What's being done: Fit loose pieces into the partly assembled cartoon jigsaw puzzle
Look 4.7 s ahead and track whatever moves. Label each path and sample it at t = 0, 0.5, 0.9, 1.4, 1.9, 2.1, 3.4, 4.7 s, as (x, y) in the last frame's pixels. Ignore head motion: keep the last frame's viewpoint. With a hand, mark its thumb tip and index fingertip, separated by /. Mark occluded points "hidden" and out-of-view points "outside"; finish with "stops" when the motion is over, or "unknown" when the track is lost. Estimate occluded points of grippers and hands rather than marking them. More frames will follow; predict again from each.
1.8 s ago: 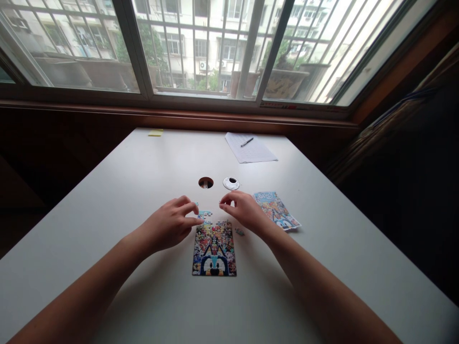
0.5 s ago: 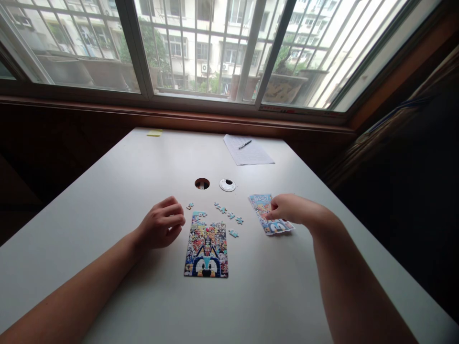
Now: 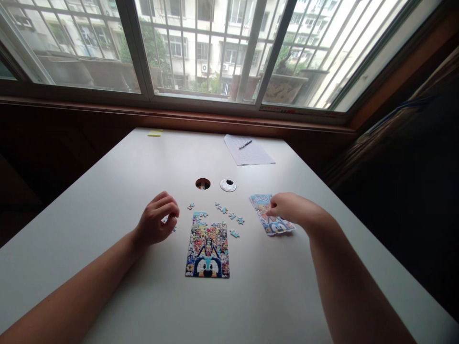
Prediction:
left hand: (174, 214)/(175, 221) (167, 208)/(169, 215) (167, 208)/(168, 215) (165, 204)/(167, 212) (160, 203)/(163, 207) (159, 203)/(164, 207) (164, 200)/(167, 208) (166, 201)/(169, 209)
right hand: (269, 216)/(274, 216) (267, 215)/(272, 217) (262, 218)/(262, 218) (243, 223)/(240, 220) (242, 225)/(239, 220) (243, 225)/(240, 220) (241, 227)/(242, 222) (219, 210)/(215, 210)

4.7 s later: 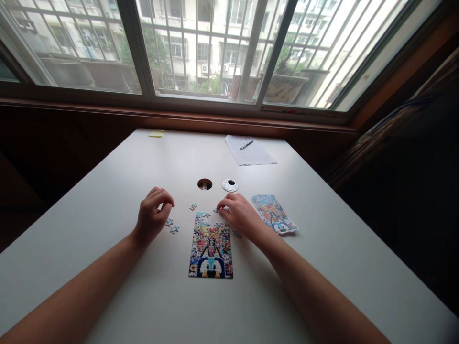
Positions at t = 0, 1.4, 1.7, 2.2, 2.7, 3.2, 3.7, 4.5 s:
right hand: (221, 210)/(217, 210) (220, 210)/(217, 212) (232, 198)/(226, 200) (240, 214)/(237, 214) (239, 218)/(237, 217) (255, 227)/(250, 228) (250, 230)/(249, 228) (250, 231)/(248, 227)

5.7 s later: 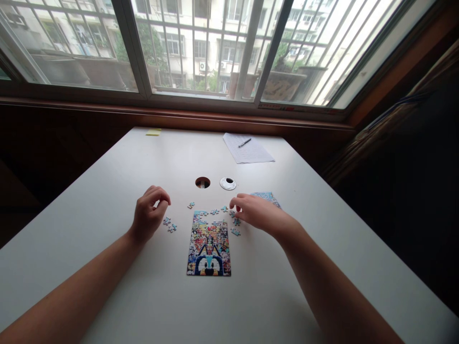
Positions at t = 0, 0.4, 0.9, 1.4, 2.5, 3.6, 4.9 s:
left hand: (164, 201)/(168, 208) (164, 201)/(168, 208) (164, 201)/(168, 208) (164, 201)/(168, 207) (164, 201)/(168, 208) (167, 202)/(170, 211) (181, 216)/(186, 223)
right hand: (239, 212)/(232, 212) (239, 212)/(236, 215) (238, 212)/(236, 215) (240, 213)/(239, 218) (235, 208)/(232, 208) (227, 215)/(228, 216) (227, 213)/(219, 214)

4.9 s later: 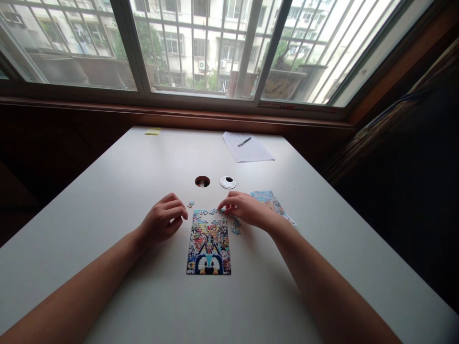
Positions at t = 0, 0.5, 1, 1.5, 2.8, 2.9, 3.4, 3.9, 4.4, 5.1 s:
left hand: (180, 215)/(185, 222) (180, 214)/(185, 222) (180, 215)/(185, 222) (167, 201)/(174, 207) (185, 207)/(194, 204) (181, 205)/(193, 202) (183, 205)/(191, 199) (182, 207)/(190, 198) stops
right hand: (227, 212)/(219, 213) (225, 211)/(221, 211) (225, 211)/(225, 210) (227, 201)/(226, 206) stops

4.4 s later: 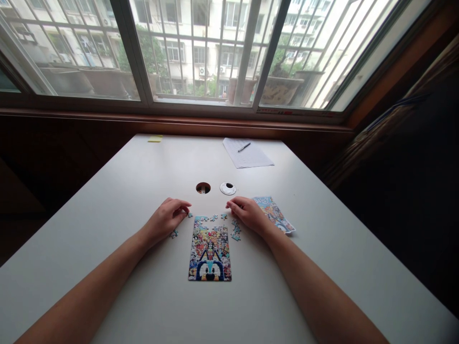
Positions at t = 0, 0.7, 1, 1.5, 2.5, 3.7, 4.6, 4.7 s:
small blue-green jigsaw piece: (190, 216) (189, 217) (189, 216) (187, 212) (217, 231) (216, 226) (211, 221) (212, 221)
left hand: (186, 213)/(192, 207) (185, 215)/(189, 207) (186, 215)/(189, 206) (184, 213)/(186, 203) (215, 232)/(213, 225) (208, 233)/(212, 226) (207, 226)/(208, 222) (206, 225)/(207, 221)
right hand: (230, 204)/(228, 209) (229, 205)/(228, 210) (229, 206)/(228, 211) (229, 206)/(230, 213) (221, 232)/(220, 233) (225, 229)/(223, 230) (241, 215)/(237, 210) (241, 215)/(237, 210)

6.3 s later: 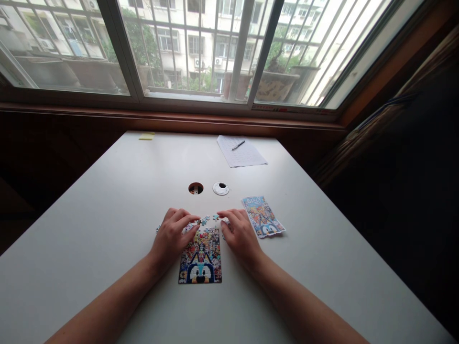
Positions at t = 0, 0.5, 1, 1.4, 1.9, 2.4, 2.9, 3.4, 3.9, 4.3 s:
small blue-green jigsaw piece: (202, 223) (202, 223) (203, 223) (203, 222) (195, 213) (182, 204) (172, 197) (175, 210) (177, 217) (177, 217)
left hand: (197, 225)/(201, 220) (197, 226)/(200, 221) (198, 227)/(199, 224) (198, 225)/(200, 222) (191, 219)/(193, 213) (179, 211)/(178, 208) (171, 202)/(168, 200) (173, 212)/(172, 209) (164, 213)/(168, 211) (151, 213)/(157, 210)
right hand: (225, 222)/(217, 215) (228, 222)/(219, 215) (227, 222)/(218, 215) (230, 220)/(222, 214) (244, 213)/(238, 206) (241, 214)/(236, 207) (239, 215)/(234, 210) (237, 226)/(230, 223) (240, 234)/(233, 230) (242, 231)/(236, 227)

